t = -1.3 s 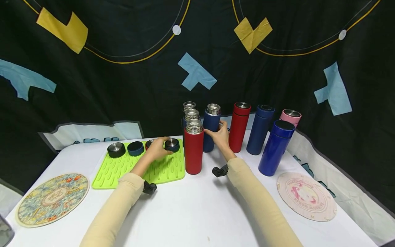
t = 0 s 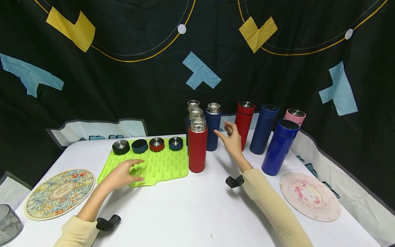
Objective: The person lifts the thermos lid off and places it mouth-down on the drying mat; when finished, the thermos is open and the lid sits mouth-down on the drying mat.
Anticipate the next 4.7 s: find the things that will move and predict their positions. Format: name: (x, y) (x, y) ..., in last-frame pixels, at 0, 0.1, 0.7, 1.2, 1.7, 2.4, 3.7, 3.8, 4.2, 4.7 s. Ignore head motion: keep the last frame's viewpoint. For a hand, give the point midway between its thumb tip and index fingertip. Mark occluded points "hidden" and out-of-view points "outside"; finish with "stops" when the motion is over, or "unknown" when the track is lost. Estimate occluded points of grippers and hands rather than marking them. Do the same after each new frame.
red thermos body: (243, 129) (243, 129) (243, 129) (241, 132) (241, 132) (238, 135) (209, 160) (207, 160) stops
red thermos lid with steel top: (246, 107) (246, 107) (246, 107) (246, 108) (246, 107) (245, 108) (189, 148) (185, 150) (178, 153) (177, 152)
left hand: (140, 169) (138, 170) (134, 174) (134, 174) unknown
right hand: (216, 126) (218, 127) (240, 125) (239, 124) (237, 123) (235, 126) (199, 161) (198, 160) stops

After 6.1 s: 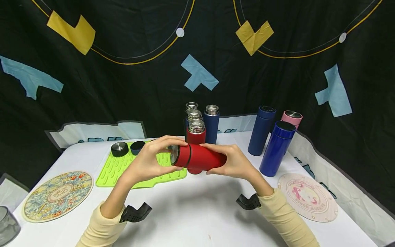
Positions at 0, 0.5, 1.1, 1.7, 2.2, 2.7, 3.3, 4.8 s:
red thermos body: (207, 159) (208, 154) (209, 158) (210, 159) (209, 156) (209, 155) (210, 155) (222, 147)
red thermos lid with steel top: (180, 156) (178, 150) (181, 155) (181, 156) (180, 152) (180, 152) (181, 152) (153, 152)
left hand: (179, 156) (176, 147) (181, 156) (181, 156) (180, 153) (180, 152) (179, 152) (151, 151)
right hand: (199, 159) (199, 155) (201, 159) (202, 159) (202, 157) (202, 156) (202, 157) (215, 142)

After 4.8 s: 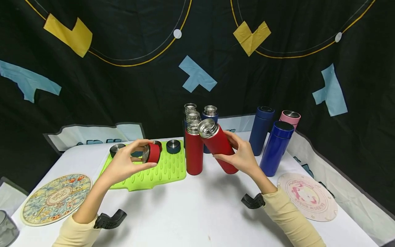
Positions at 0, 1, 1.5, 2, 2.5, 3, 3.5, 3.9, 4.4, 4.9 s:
red thermos body: (220, 148) (217, 140) (215, 140) (212, 142) stops
red thermos lid with steel top: (151, 154) (123, 158) (113, 164) (110, 168) stops
left hand: (150, 153) (124, 157) (115, 163) (111, 166) (122, 160) (139, 174) (139, 179) stops
right hand: (214, 143) (214, 135) (213, 136) (210, 136) (209, 136) (208, 137) (224, 144) (248, 149) (278, 141) (278, 140)

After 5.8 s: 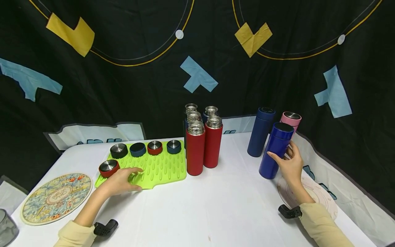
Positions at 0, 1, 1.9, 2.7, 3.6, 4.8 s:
glossy royal blue thermos body: (274, 156) (238, 169) (208, 163) (208, 166) (209, 166) (211, 166)
royal blue thermos lid with black top: (283, 130) (232, 142) (187, 153) (182, 164) (181, 164) (185, 163)
left hand: (139, 179) (167, 160) (182, 157) (182, 165) (180, 165) (183, 163)
right hand: (273, 144) (233, 158) (199, 162) (197, 166) (199, 167) (202, 166)

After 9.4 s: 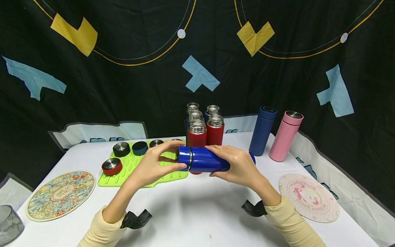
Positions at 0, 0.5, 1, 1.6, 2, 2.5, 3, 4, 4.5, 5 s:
glossy royal blue thermos body: (211, 160) (214, 162) (212, 158) (215, 165) (213, 161) (211, 156) (219, 150) (239, 137) (236, 133) (232, 132)
royal blue thermos lid with black top: (183, 158) (187, 160) (184, 155) (187, 162) (183, 158) (175, 149) (166, 151) (140, 159) (137, 162) (135, 162)
left hand: (180, 155) (182, 160) (180, 154) (184, 162) (181, 159) (173, 149) (164, 151) (139, 157) (137, 160) (135, 160)
right hand: (203, 162) (205, 163) (206, 159) (205, 166) (205, 163) (209, 156) (214, 150) (236, 133) (234, 127) (230, 126)

